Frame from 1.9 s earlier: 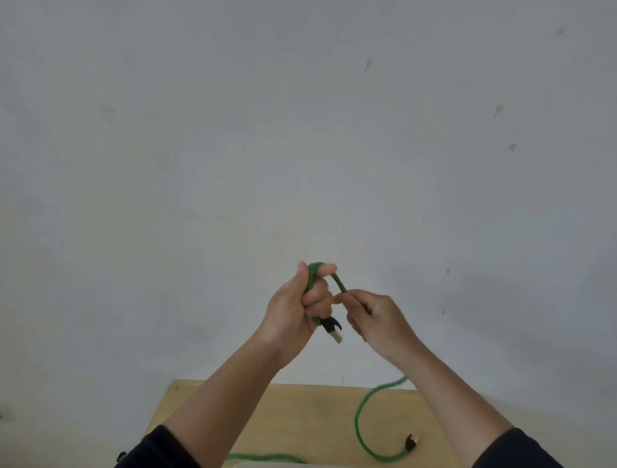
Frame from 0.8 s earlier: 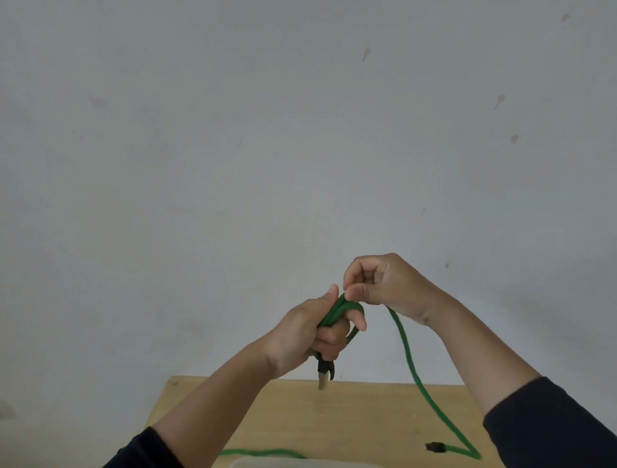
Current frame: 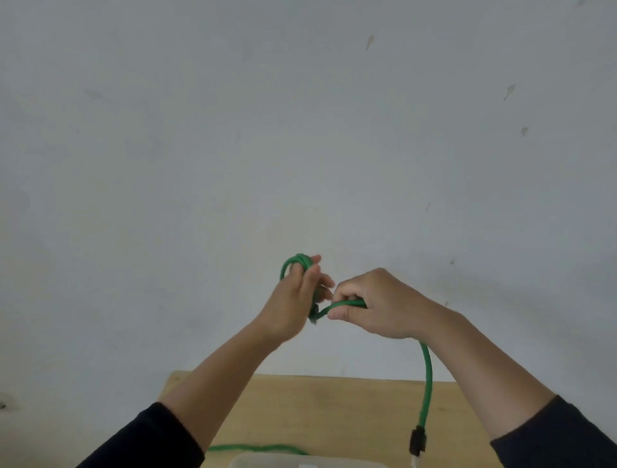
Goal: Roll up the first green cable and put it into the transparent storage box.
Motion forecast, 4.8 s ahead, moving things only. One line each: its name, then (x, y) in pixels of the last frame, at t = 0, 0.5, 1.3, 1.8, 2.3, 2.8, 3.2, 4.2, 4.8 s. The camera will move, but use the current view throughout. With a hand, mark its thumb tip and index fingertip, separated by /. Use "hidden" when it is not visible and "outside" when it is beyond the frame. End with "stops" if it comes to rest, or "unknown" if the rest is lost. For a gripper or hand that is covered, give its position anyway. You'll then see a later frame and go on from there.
green cable: (313, 307) (340, 314) (296, 289) (307, 290) (308, 296) (319, 293) (330, 300) (338, 300) (338, 306)
left hand: (316, 263)/(329, 268) (336, 291)/(358, 327) (270, 251)/(290, 260) (283, 255)/(293, 276) (303, 268)/(303, 285) (291, 259)/(277, 284) (305, 256)/(292, 287) (308, 263)/(332, 263) (308, 269)/(333, 272)
right hand: (326, 313)/(337, 319) (351, 281)/(356, 291) (333, 322)/(323, 321) (325, 298)/(335, 315) (334, 301)/(345, 303) (364, 274)/(363, 289) (355, 286)/(349, 305) (354, 275)/(352, 284) (350, 284)/(344, 287)

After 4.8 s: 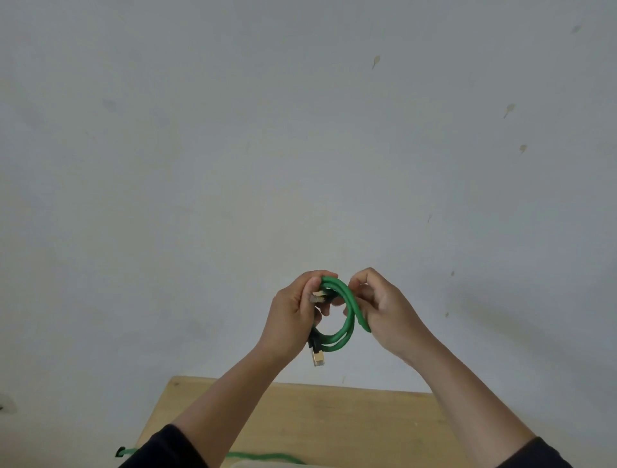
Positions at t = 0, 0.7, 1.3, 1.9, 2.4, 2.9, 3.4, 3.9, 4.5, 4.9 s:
green cable: (341, 314) (329, 295) (299, 288) (325, 304) (320, 304) (317, 304) (325, 325) (325, 311) (325, 314) (332, 377)
left hand: (312, 277)/(337, 280) (298, 263)/(319, 267) (260, 260)/(283, 264) (289, 266)/(316, 273) (290, 269)/(316, 274) (289, 268)/(309, 288) (313, 287)/(338, 300) (300, 273)/(326, 285) (295, 290)/(318, 287) (306, 359)/(309, 340)
right hand: (353, 293)/(347, 295) (322, 301)/(315, 297) (330, 309)/(318, 309) (347, 282)/(345, 292) (329, 303)/(339, 286) (336, 305)/(328, 285) (339, 307)/(344, 283) (335, 289)/(341, 293) (338, 320)/(335, 290) (347, 381)/(344, 353)

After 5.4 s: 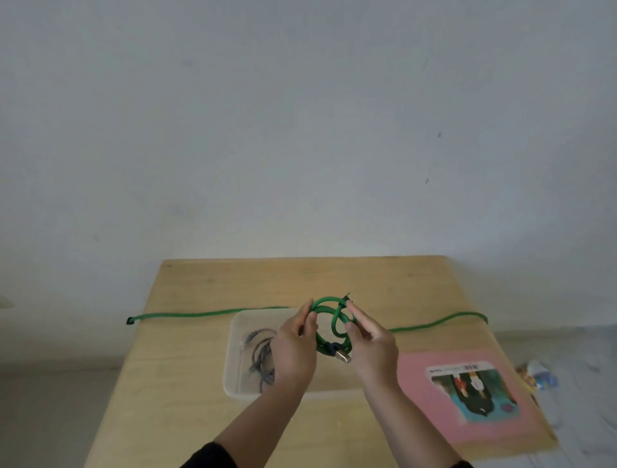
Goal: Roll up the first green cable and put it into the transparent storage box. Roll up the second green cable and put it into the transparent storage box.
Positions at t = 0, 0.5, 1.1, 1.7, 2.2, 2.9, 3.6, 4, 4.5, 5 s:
green cable: (334, 325) (332, 346) (333, 357) (334, 347) (334, 347) (334, 347) (334, 347) (334, 347) (334, 347) hidden
green cable: (280, 307) (280, 307) (280, 307) (280, 307) (280, 307) (266, 278) (314, 131) (307, 165) (380, 162) (301, 121)
left hand: (312, 311)/(311, 296) (313, 336)/(308, 324) (324, 339)/(318, 326) (194, 313)/(195, 308) (136, 316)/(138, 310) (154, 232)/(155, 237) (276, 139)/(287, 155) (268, 109)/(272, 103) (304, 146)/(336, 185) (249, 42)/(276, 42)
right hand: (347, 322)/(344, 299) (345, 341)/(342, 320) (343, 343)/(343, 332) (246, 317)/(254, 296) (177, 323)/(183, 300) (194, 240)/(202, 242) (330, 155)/(323, 150) (306, 184)/(300, 185) (313, 133)/(324, 134) (314, 169)/(315, 186)

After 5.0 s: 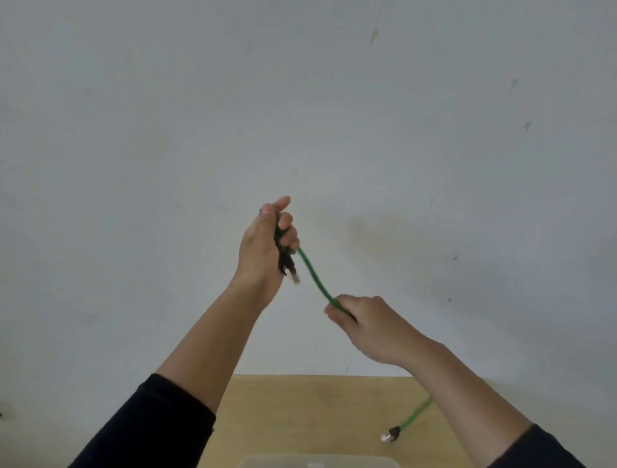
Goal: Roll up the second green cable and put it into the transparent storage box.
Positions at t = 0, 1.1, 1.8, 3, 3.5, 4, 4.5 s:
green cable: (313, 275) (293, 239) (327, 287) (301, 270) (308, 268) (321, 270) (298, 269)
left hand: (271, 205)/(295, 202) (265, 202)/(288, 202) (332, 280)/(344, 300) (283, 241)/(294, 254) (302, 248)/(316, 261) (307, 262)/(323, 270) (272, 264)/(290, 267)
right hand: (328, 307)/(330, 322) (323, 299)/(311, 316) (341, 295)/(358, 296) (326, 316)/(329, 311) (323, 290)/(320, 270) (330, 293)/(331, 281) (320, 319)/(298, 309)

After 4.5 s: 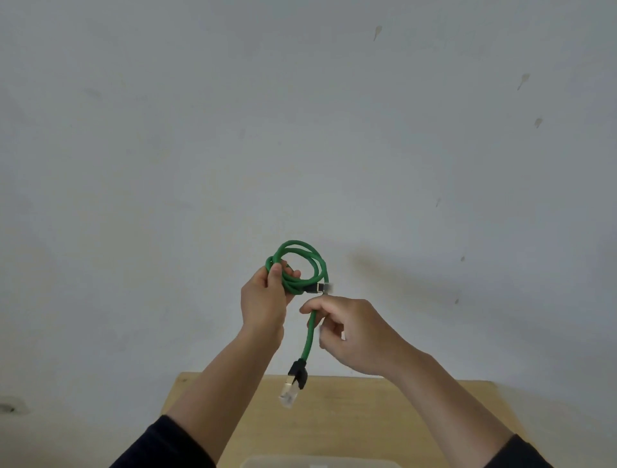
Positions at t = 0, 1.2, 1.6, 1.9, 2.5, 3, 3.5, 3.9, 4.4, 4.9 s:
green cable: (300, 270) (304, 267) (308, 276) (310, 267) (314, 298) (322, 298) (329, 322) (308, 312) (323, 308) (318, 304)
left hand: (274, 265)/(293, 268) (275, 260)/(295, 261) (284, 265)/(303, 270) (283, 262)/(304, 263) (287, 280)/(308, 284) (293, 280)/(312, 286) (306, 303)/(322, 317) (284, 296)/(302, 304) (301, 288)/(321, 290) (301, 292)/(324, 290)
right hand: (322, 321)/(300, 311) (324, 291)/(355, 319) (321, 285)/(351, 315) (312, 275)/(341, 277) (342, 266)/(325, 282) (349, 259)/(328, 288) (375, 246)/(358, 260) (338, 284)/(317, 276) (322, 311)/(334, 303) (323, 305)/(313, 295)

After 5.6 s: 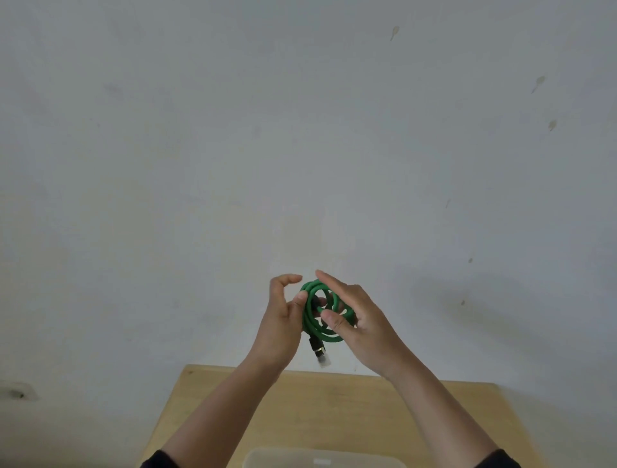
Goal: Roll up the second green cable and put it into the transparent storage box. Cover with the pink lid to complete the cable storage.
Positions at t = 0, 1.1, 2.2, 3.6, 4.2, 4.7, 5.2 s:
green cable: (326, 311) (342, 461) outside outside outside hidden hidden
left hand: (300, 290)/(308, 280) (322, 466)/(317, 440) outside outside outside outside outside
right hand: (323, 309)/(318, 269) (337, 457)/(342, 422) outside outside outside outside outside

